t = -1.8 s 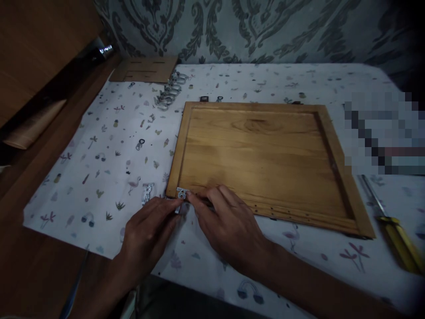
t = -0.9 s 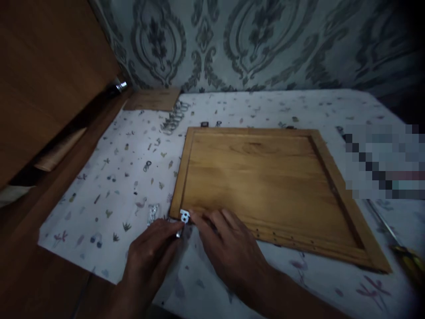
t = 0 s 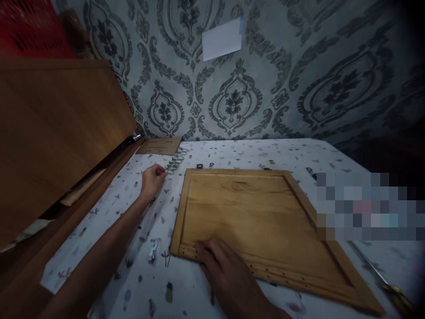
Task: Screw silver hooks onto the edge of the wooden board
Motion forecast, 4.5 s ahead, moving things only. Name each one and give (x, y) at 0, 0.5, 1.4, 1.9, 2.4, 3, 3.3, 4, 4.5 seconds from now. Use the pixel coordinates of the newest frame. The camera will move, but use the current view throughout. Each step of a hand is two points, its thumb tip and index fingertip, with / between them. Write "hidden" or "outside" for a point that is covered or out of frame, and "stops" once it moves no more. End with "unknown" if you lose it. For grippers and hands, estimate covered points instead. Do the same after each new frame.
silver metal hook latch: (153, 251) (153, 251) (156, 249) (182, 254) (183, 258) (181, 255) stops
left hand: (167, 168)/(164, 171) (170, 194)/(168, 194) (158, 265)/(156, 240) (184, 272)/(183, 238) (181, 280)/(183, 268) (178, 273)/(181, 273) stops
right hand: (206, 255)/(195, 249) (204, 259)/(195, 251) (201, 261)/(194, 250) (192, 265)/(185, 253) (193, 260)/(188, 249) (195, 260)/(189, 248) stops

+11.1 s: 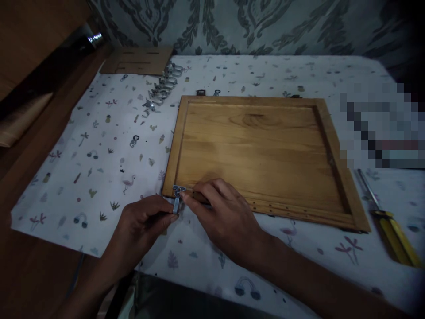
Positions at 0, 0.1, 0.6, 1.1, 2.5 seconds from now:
left hand: (174, 214)/(176, 214) (174, 213)/(176, 215) (174, 213)/(176, 215) (168, 206)/(172, 204) (166, 197)/(179, 184)

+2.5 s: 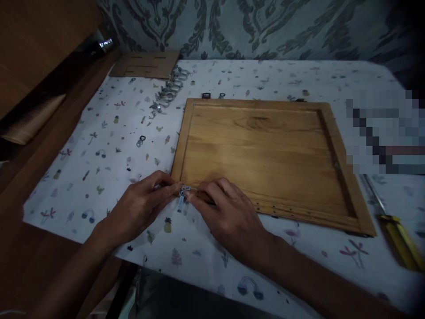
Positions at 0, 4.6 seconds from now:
left hand: (171, 196)/(184, 183) (156, 108)/(153, 111)

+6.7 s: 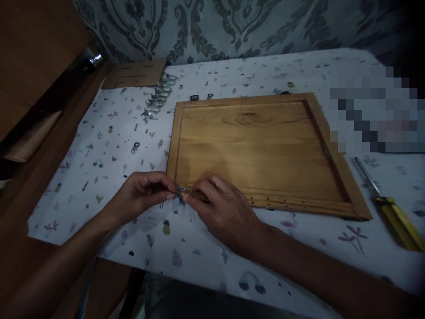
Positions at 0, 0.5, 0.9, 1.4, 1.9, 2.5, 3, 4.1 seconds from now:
left hand: (177, 195)/(175, 195) (177, 193)/(182, 195) (178, 194)/(181, 198) (180, 194)/(181, 198) (181, 198)/(175, 195) (181, 201)/(174, 194) (176, 189)/(173, 188) (163, 199)/(177, 186)

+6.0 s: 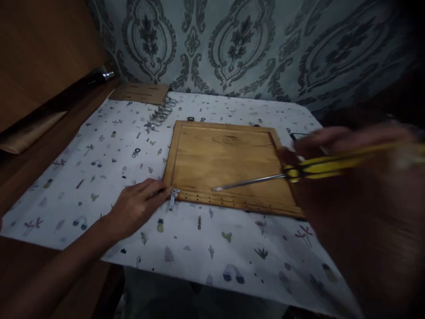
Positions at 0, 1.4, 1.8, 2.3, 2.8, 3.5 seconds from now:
yellow-handled screwdriver: (312, 168) (201, 155) (197, 159) (198, 161) (202, 162) (202, 163)
left hand: (162, 196)/(174, 189) (165, 197)/(173, 190) (165, 196)/(171, 192) (166, 197)/(173, 189) (172, 194)/(179, 194) (173, 192)/(182, 195)
right hand: (310, 136)/(264, 148) (179, 136)/(199, 170) (169, 145)/(192, 175) (166, 147)/(189, 178) stops

